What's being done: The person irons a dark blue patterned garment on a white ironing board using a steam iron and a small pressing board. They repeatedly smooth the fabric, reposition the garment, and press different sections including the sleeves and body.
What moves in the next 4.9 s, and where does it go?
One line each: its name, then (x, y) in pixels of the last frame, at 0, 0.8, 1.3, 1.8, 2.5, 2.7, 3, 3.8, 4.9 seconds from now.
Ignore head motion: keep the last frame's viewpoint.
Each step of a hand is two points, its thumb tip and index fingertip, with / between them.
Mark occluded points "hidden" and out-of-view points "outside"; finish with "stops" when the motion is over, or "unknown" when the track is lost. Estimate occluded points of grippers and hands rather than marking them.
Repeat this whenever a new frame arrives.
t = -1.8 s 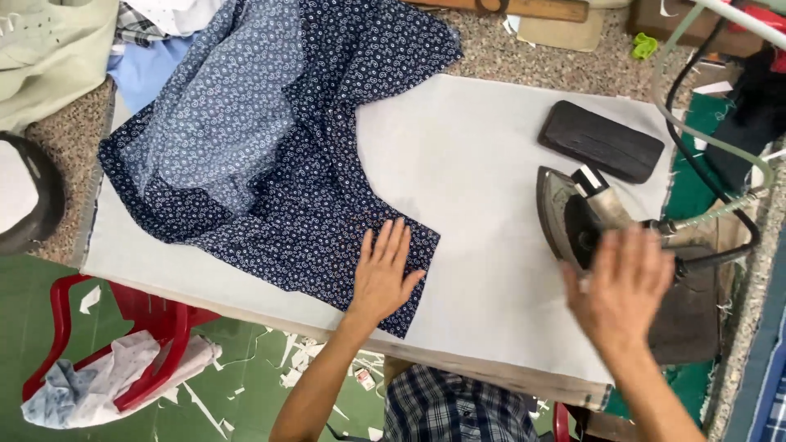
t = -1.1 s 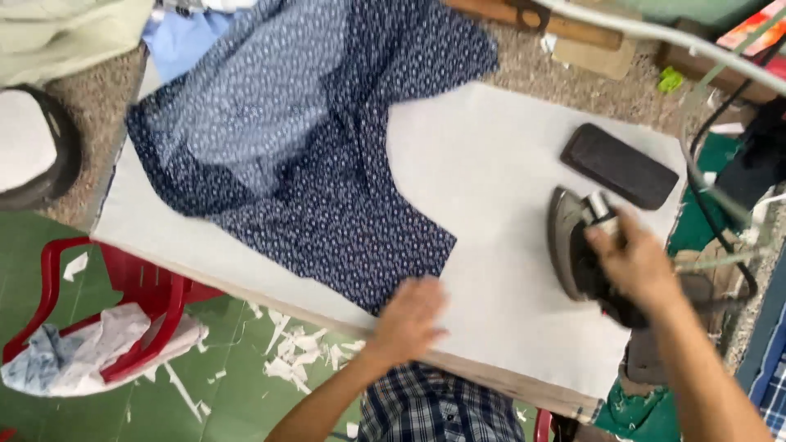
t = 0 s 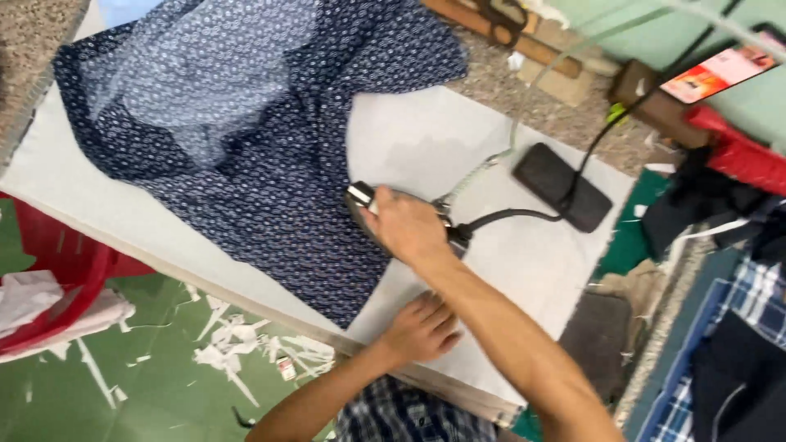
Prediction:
steam iron: (400, 221) (383, 227) (322, 232) (378, 215) (396, 214) (398, 213) (397, 214) (504, 276) (515, 287)
small black pressing board: (562, 187) (562, 187) (562, 187) (562, 187) (562, 187) (544, 226) (499, 276) (375, 262) (408, 158)
left hand: (451, 327)/(455, 306) (374, 289)/(353, 271) (326, 277)/(273, 266) (326, 276)/(272, 266) (527, 288)/(528, 257) (542, 272)/(547, 235) (508, 304)/(505, 278) (365, 287)/(398, 263) (363, 332)/(371, 285)
right hand: (363, 211)/(385, 207) (348, 227)/(372, 207) (281, 251)/(302, 232) (343, 215)/(365, 204) (357, 213)/(379, 202) (360, 213)/(382, 203) (358, 209)/(380, 201) (500, 257)/(530, 245) (515, 267)/(534, 257)

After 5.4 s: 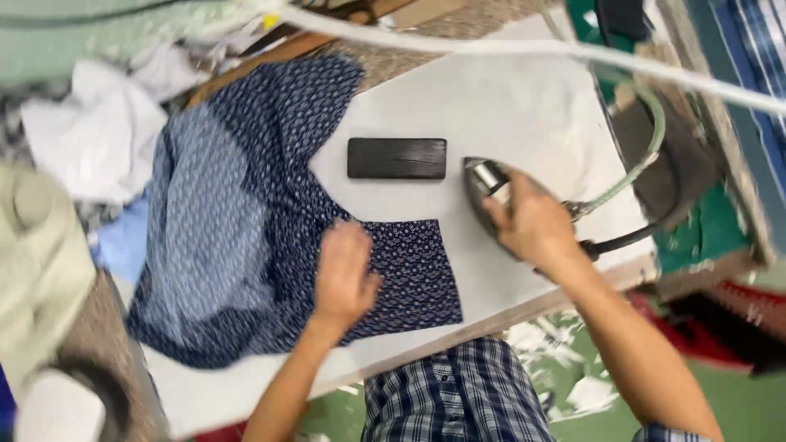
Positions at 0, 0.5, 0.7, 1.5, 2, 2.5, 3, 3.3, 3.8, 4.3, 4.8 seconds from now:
steam iron: (516, 211) (471, 253) (521, 237) (496, 250) (495, 272) (570, 204) (549, 214) (411, 261) (398, 259) (456, 208) (587, 238)
small black pressing board: (397, 158) (397, 158) (397, 158) (383, 163) (413, 247) (431, 261) (345, 321) (333, 343) (362, 365) (427, 307) (466, 163)
left hand: (380, 286)/(369, 243) (434, 250)/(425, 207) (466, 227)/(462, 189) (400, 184)/(383, 145) (423, 264)/(427, 232) (450, 270)/(431, 243) (368, 323)/(340, 306) (356, 347)/(329, 332) (388, 369)/(356, 359) (442, 315)/(426, 293) (491, 178)/(477, 149)
right hand: (479, 210)/(500, 182) (439, 250)/(461, 247) (490, 228)/(515, 227) (471, 235)/(494, 236) (487, 244)/(513, 254) (571, 241)/(588, 215) (539, 205)/(549, 184) (380, 284)/(394, 261) (370, 295)/(378, 272) (430, 225)/(448, 205) (569, 240)/(588, 220)

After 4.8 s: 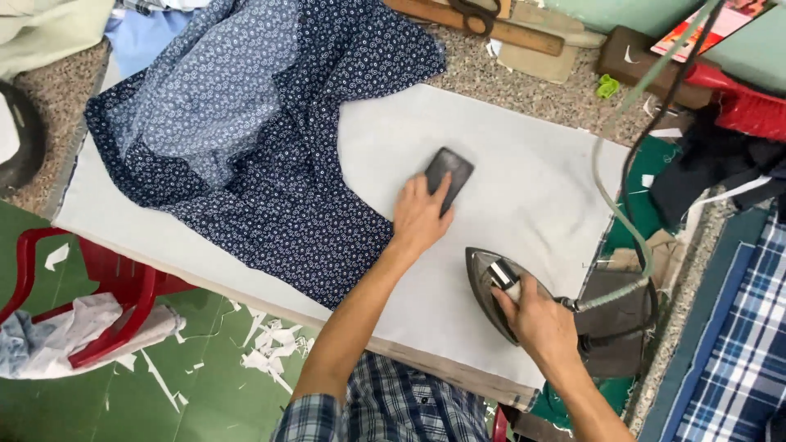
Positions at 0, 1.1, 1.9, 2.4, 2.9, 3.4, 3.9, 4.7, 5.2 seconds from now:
steam iron: (516, 300) (509, 221) stops
small black pressing board: (440, 187) (544, 162) stops
dark blue patterned garment: (258, 141) (258, 141) (288, 134) (222, 128) (253, 158) (290, 156) (297, 168) (285, 167) (285, 167)
white-topped rounded pressing pad: (12, 135) (12, 135) outside (177, 319) (298, 298) stops
left hand: (453, 210)/(450, 178) (98, 236)/(92, 225) outside (95, 345)/(115, 322) (233, 310)/(245, 312) (167, 211)/(176, 204) (157, 250)/(179, 222) (307, 305)/(315, 257) (362, 349)/(366, 299)
right hand: (494, 295)/(522, 283) (355, 251)/(363, 229) (339, 305)/(366, 312) (245, 227)/(258, 199) (360, 347)/(365, 329) (418, 333)/(422, 320) (403, 342)/(407, 330) (461, 309)/(467, 299) (504, 206)/(526, 185)

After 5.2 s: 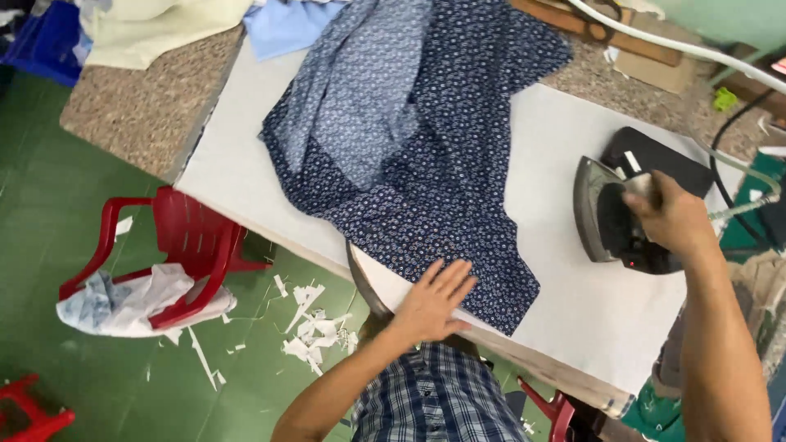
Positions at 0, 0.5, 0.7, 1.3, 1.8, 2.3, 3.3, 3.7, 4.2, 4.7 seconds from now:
steam iron: (626, 219) (535, 264) (428, 278) (397, 268) (480, 327) (445, 291) (456, 237) (471, 247) (642, 294) (655, 302)
left hand: (476, 327)/(479, 280) (317, 245)/(309, 226) (295, 211)/(298, 186) (290, 225)/(279, 197) (392, 261)/(395, 229) (372, 279)/(370, 234) (412, 268)/(372, 235) (414, 270)/(372, 236) (479, 272)/(450, 225) (370, 247)/(367, 224)
right hand: (630, 201)/(650, 183) (521, 260)/(549, 231) (394, 277)/(415, 251) (346, 271)/(375, 259) (445, 316)/(472, 310) (414, 266)/(445, 264) (415, 230)/(435, 219) (439, 236)/(461, 230) (644, 269)/(674, 281) (634, 321)/(664, 307)

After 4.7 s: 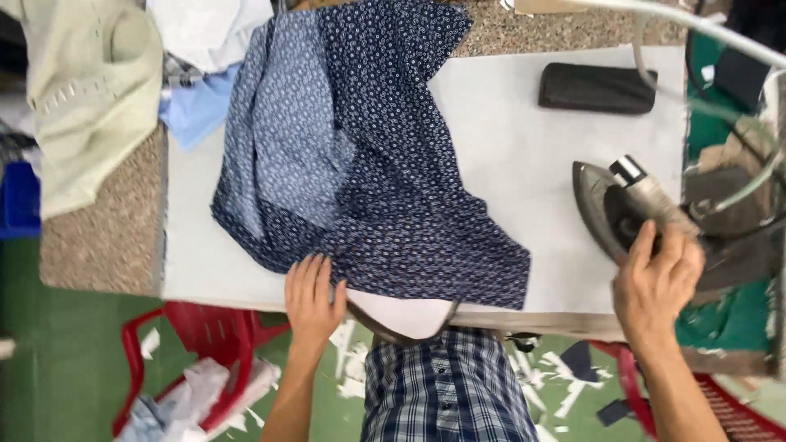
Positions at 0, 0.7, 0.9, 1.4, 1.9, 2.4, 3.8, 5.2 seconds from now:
steam iron: (639, 221) (633, 224) (633, 224) (633, 224) (628, 216) (606, 257) (389, 255) (600, 244)
small black pressing board: (597, 88) (597, 88) (597, 88) (597, 88) (597, 88) (586, 99) outside (575, 163)
dark blue patterned garment: (356, 160) (343, 165) (338, 171) (340, 160) stops
left hand: (345, 282)/(333, 262) (244, 239)/(256, 213) (293, 263)/(298, 237) (386, 306)/(380, 261) (456, 238)/(447, 195) (582, 126)/(594, 92) outside/(306, 435) (434, 200)/(441, 179)
right hand: (620, 251)/(645, 226) (467, 281)/(475, 279) (461, 284)/(470, 279) (473, 295)/(485, 277) (607, 224)/(635, 202) (599, 252)/(624, 245) (337, 290)/(344, 261) (589, 228)/(629, 206)

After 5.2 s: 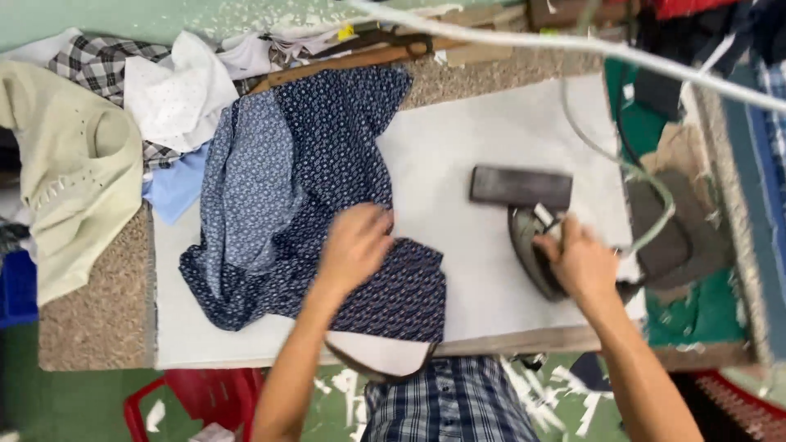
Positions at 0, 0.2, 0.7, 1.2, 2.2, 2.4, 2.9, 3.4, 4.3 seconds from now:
steam iron: (559, 255) (561, 258) (559, 258) (559, 258) (559, 258) (559, 258) (555, 257) (437, 265) (356, 284)
small black pressing board: (521, 189) (521, 189) (521, 189) (521, 189) (521, 189) (521, 189) (471, 185) (362, 352) (376, 375)
dark blue patterned garment: (309, 211) (309, 211) (309, 211) (293, 227) stops
left hand: (391, 240)/(393, 221) (281, 297)/(270, 272) (292, 338)/(281, 315) (235, 333)/(251, 321) (363, 346)/(354, 304) (433, 254)/(429, 225) (468, 213)/(466, 177) (380, 383)/(361, 354) (393, 408)/(374, 383)
right hand: (536, 245)/(566, 220) (507, 270)/(537, 250) (436, 342)/(451, 340) (394, 388)/(393, 401) (470, 316)/(486, 297) (544, 301)/(574, 268) (550, 254)/(568, 241) (416, 275)/(421, 238) (322, 303)/(334, 276)

